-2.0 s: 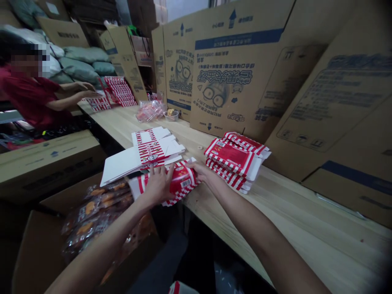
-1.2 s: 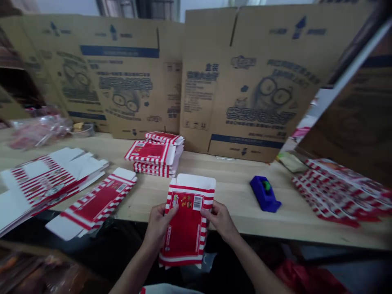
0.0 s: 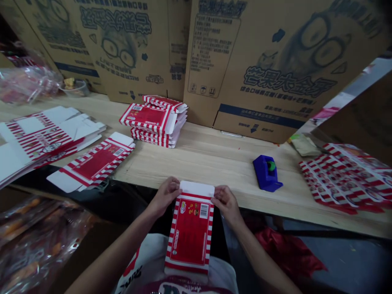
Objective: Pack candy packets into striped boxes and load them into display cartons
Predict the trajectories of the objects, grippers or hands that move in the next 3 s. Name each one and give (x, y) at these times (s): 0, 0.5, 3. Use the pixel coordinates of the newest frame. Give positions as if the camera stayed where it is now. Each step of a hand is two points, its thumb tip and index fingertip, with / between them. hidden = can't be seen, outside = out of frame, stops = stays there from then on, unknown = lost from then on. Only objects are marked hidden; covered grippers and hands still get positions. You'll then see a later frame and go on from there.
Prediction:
red and white striped box: (191, 229) (190, 233) (175, 222)
left hand: (185, 190)/(184, 186) (184, 197)/(182, 200) (198, 209)/(201, 200)
right hand: (213, 198)/(213, 190) (210, 202)/(208, 203) (202, 205)/(197, 197)

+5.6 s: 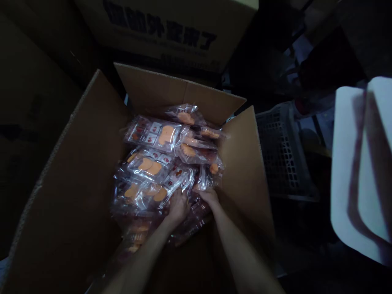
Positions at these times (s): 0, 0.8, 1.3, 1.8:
bunch of clear candy packets: (195, 208) (195, 201) (199, 205) outside
left hand: (189, 202)/(189, 193) (196, 225)/(194, 205) (196, 244)/(203, 226) outside

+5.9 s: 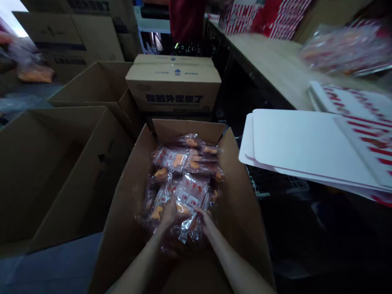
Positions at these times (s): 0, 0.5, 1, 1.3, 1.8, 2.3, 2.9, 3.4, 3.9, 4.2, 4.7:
bunch of clear candy packets: (183, 206) (182, 232) hidden hidden hidden hidden hidden hidden hidden hidden hidden
left hand: (189, 214)/(176, 196) outside/(148, 267) unknown
right hand: (195, 208)/(196, 206) outside/(236, 290) unknown

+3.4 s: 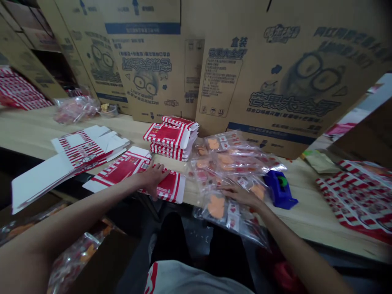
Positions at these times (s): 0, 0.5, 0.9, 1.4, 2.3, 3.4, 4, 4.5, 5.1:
red and white striped box: (161, 183) (184, 194) (193, 193) (180, 198) (178, 198) (199, 204) (212, 268) (211, 275) (212, 271)
clear packet with orange candy: (232, 216) (258, 216) (267, 222) (230, 223) (219, 213) hidden hidden hidden hidden
left hand: (156, 201)/(171, 171) (180, 215)/(201, 187) (193, 213)/(208, 184) (185, 222)/(194, 188) (185, 217)/(193, 187) (217, 231)/(197, 188) (214, 249)/(209, 225) (208, 233)/(206, 232) (203, 226)/(202, 226)
right hand: (223, 184)/(219, 181) (251, 191)/(246, 188) (264, 194)/(255, 189) (220, 201)/(209, 196) (217, 199)/(207, 193) (225, 221)/(242, 211) (237, 240)/(234, 234) (230, 236)/(226, 231) (222, 225)/(225, 227)

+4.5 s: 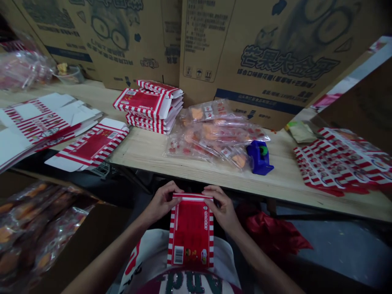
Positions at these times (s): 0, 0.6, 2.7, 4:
red and white striped box: (192, 230) (192, 228) (191, 225) (206, 237)
left hand: (184, 199)/(183, 198) (178, 193)/(178, 193) (205, 192)/(200, 194) (214, 210)/(213, 207)
right hand: (206, 199)/(202, 196) (198, 191)/(202, 193) (272, 173)/(269, 178) (219, 223)/(221, 211)

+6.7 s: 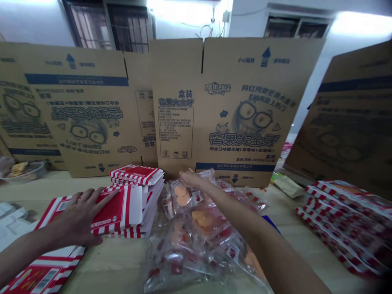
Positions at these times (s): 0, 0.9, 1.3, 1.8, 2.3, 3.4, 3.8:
red and white striped box: (93, 209) outside outside outside outside outside outside
left hand: (99, 230)/(115, 192) outside outside outside outside outside outside
right hand: (180, 181)/(180, 177) outside/(217, 272) outside outside/(204, 284) unknown

